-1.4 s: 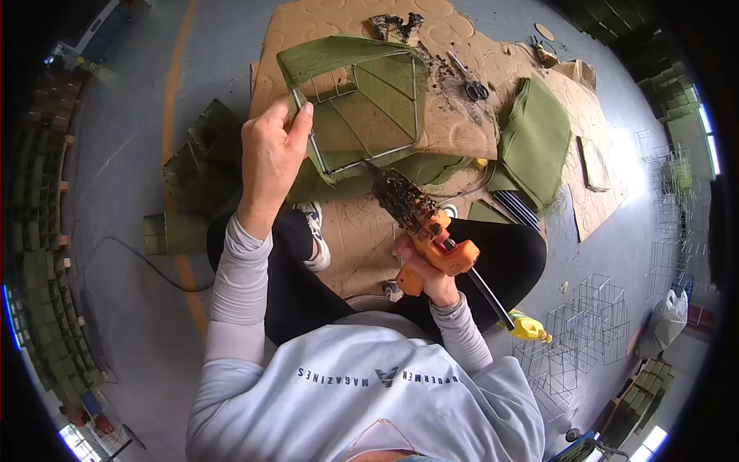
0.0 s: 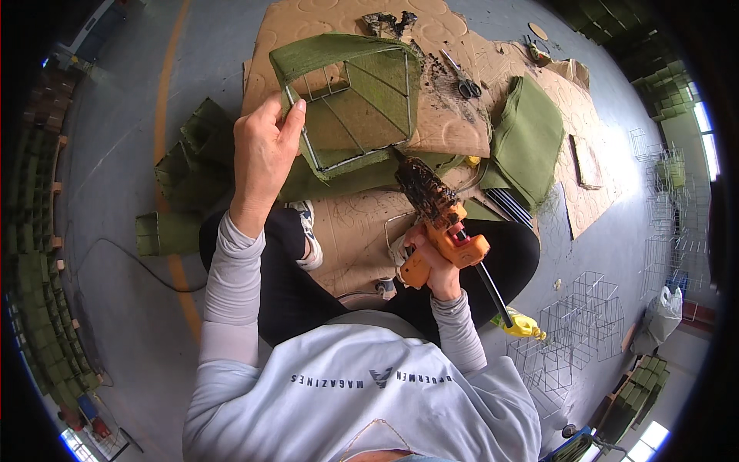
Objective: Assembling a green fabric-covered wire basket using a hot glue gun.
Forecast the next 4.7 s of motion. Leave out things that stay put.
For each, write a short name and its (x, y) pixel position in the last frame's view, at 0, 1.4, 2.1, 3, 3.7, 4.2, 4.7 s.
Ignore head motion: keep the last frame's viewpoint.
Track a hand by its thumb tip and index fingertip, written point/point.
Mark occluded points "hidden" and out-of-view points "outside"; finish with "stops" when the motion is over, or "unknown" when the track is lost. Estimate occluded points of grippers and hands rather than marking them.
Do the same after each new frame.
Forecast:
orange hot glue gun: (441, 217) (462, 193) (471, 181) (471, 180) (467, 184) (463, 187) (465, 197)
right hand: (417, 239)/(420, 227) (435, 214)/(437, 208) (442, 204)/(445, 196) (442, 205)/(446, 195) (440, 208)/(444, 198) (436, 211)/(440, 201) (438, 221)/(443, 210)

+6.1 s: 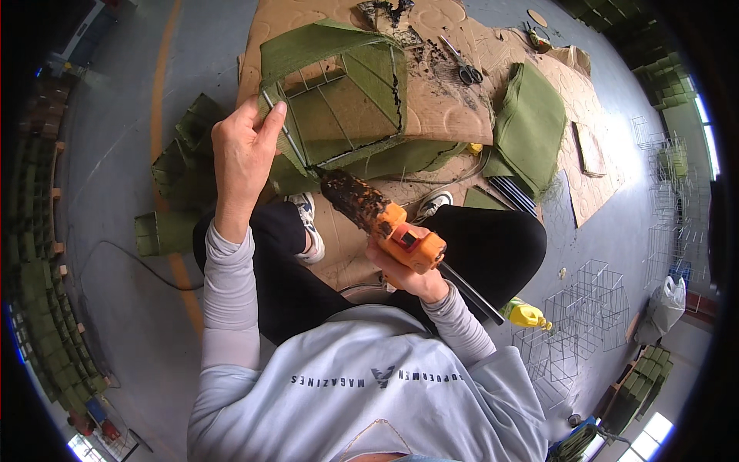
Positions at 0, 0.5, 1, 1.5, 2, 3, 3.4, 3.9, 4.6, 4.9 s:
orange hot glue gun: (385, 222) (376, 210) (378, 207) (381, 197) (380, 197) (384, 210) (387, 213) (391, 220) (420, 223) (427, 212)
left hand: (283, 103)/(280, 108) (282, 105)/(280, 109) (288, 102)/(281, 120) (287, 100)/(274, 122) (288, 99)/(270, 127) (287, 99)/(268, 128) (285, 99)/(266, 129) (287, 99)/(269, 128) (296, 104)/(276, 130) (298, 106)/(279, 131)
right hand: (371, 251)/(374, 243) (358, 244)/(365, 239) (360, 238)/(365, 235) (362, 233)/(367, 226) (360, 232)/(365, 225) (363, 246)/(370, 236) (368, 248)/(371, 238) (373, 251)/(378, 246) (398, 251)/(401, 247) (406, 243)/(409, 236)

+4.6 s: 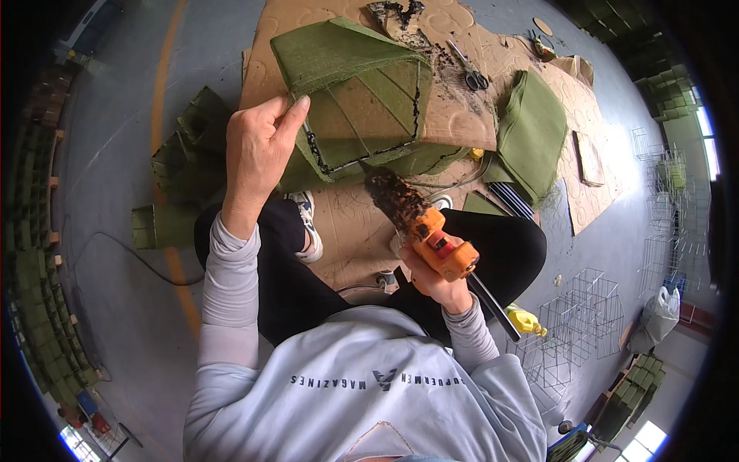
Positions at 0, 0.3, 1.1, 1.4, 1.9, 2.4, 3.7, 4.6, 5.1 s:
orange hot glue gun: (424, 225) (431, 215) (430, 215) (397, 205) (390, 200) (392, 201) (464, 200) (469, 201) (477, 195)
left hand: (306, 100)/(284, 126) (309, 102)/(288, 127) (311, 101)/(286, 130) (304, 103)/(278, 131) (298, 101)/(278, 129) (301, 102)/(276, 131) (318, 109)/(290, 134) (323, 110)/(300, 131) (325, 107)/(300, 131)
right hand: (401, 253)/(404, 249) (410, 245)/(413, 238) (403, 250)/(405, 239) (374, 243)/(374, 232) (368, 236)/(369, 224) (369, 236)/(371, 225) (441, 225)/(446, 218) (445, 229)/(449, 221) (453, 221)/(456, 216)

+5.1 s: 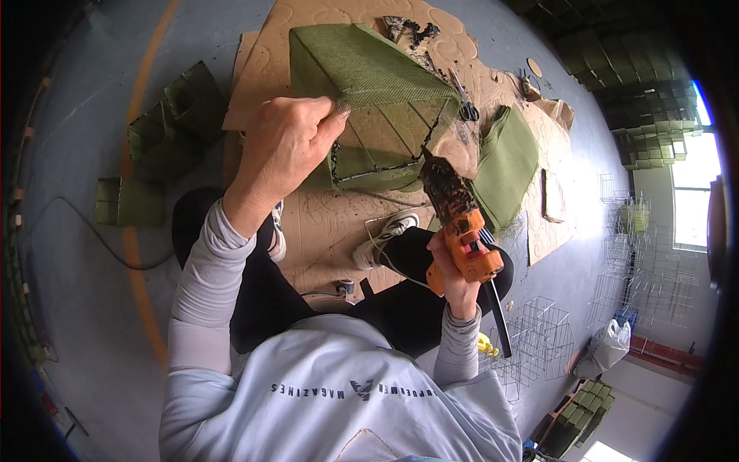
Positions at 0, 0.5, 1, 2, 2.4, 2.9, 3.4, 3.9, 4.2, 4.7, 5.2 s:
green fabric-covered wire basket: (373, 102) (366, 99) (364, 98) (367, 95) (388, 81) (381, 68) (385, 72) (388, 72) (387, 73) (390, 45) (300, 113)
orange hot glue gun: (461, 221) (467, 207) (470, 212) (470, 211) (500, 167) (493, 172) (473, 171) (473, 173) (472, 179) (462, 98) (461, 82)
left hand: (344, 111)/(312, 129) (349, 115)/(321, 129) (349, 114)/(321, 128) (338, 102)/(308, 122) (315, 73)/(282, 100) (293, 53)/(263, 77) (300, 56)/(262, 85) (303, 56)/(267, 85) (301, 57)/(268, 83) (298, 49)/(269, 79) (340, 52)/(318, 76)
right hand: (435, 241)/(438, 237) (436, 225)/(440, 220) (438, 232)/(444, 223) (443, 233)/(444, 226) (497, 167)/(482, 153) (486, 188)/(469, 168) (449, 195)/(444, 181) (453, 196)/(446, 183) (452, 203)/(444, 187) (460, 89)/(446, 87) (151, 105)/(149, 113)

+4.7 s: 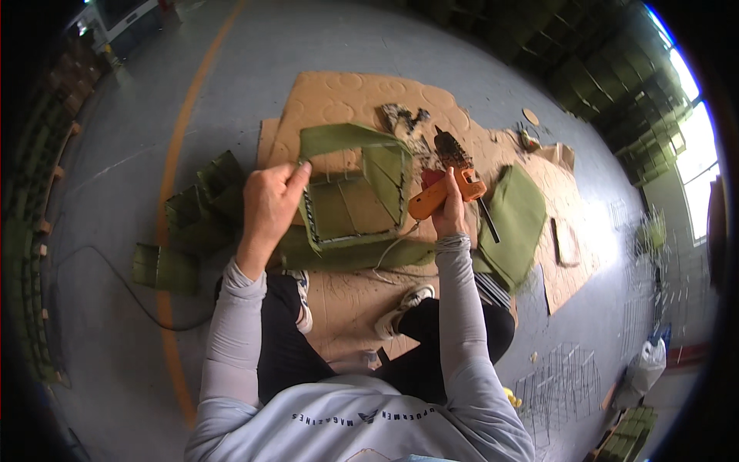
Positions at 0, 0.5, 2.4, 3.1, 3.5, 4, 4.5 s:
green fabric-covered wire basket: (353, 187) (368, 184) (321, 132) stops
orange hot glue gun: (453, 177) (448, 162) hidden hidden hidden hidden hidden
left hand: (305, 165)/(286, 189) (338, 162)/(324, 182) (263, 182)/(264, 186) (305, 195)/(295, 192) (278, 214)/(270, 215) (269, 208)/(262, 211) (292, 253)/(287, 254)
right hand: (449, 169)/(438, 168) (187, 192)/(185, 197) (216, 269)/(219, 268) (230, 255)/(235, 254) (235, 253)/(241, 253) (248, 244)/(254, 244) (285, 231)/(291, 232)

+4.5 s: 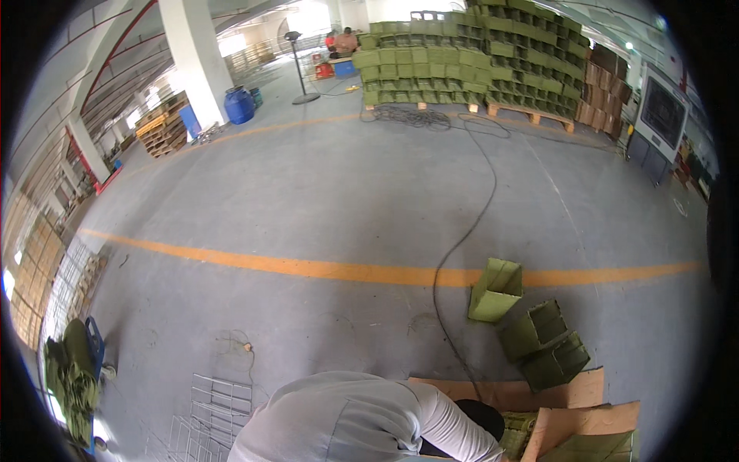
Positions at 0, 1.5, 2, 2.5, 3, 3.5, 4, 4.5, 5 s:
left hand: (497, 425)/(496, 419) outside outside outside outside unknown
right hand: (512, 411)/(509, 416) outside outside outside outside unknown

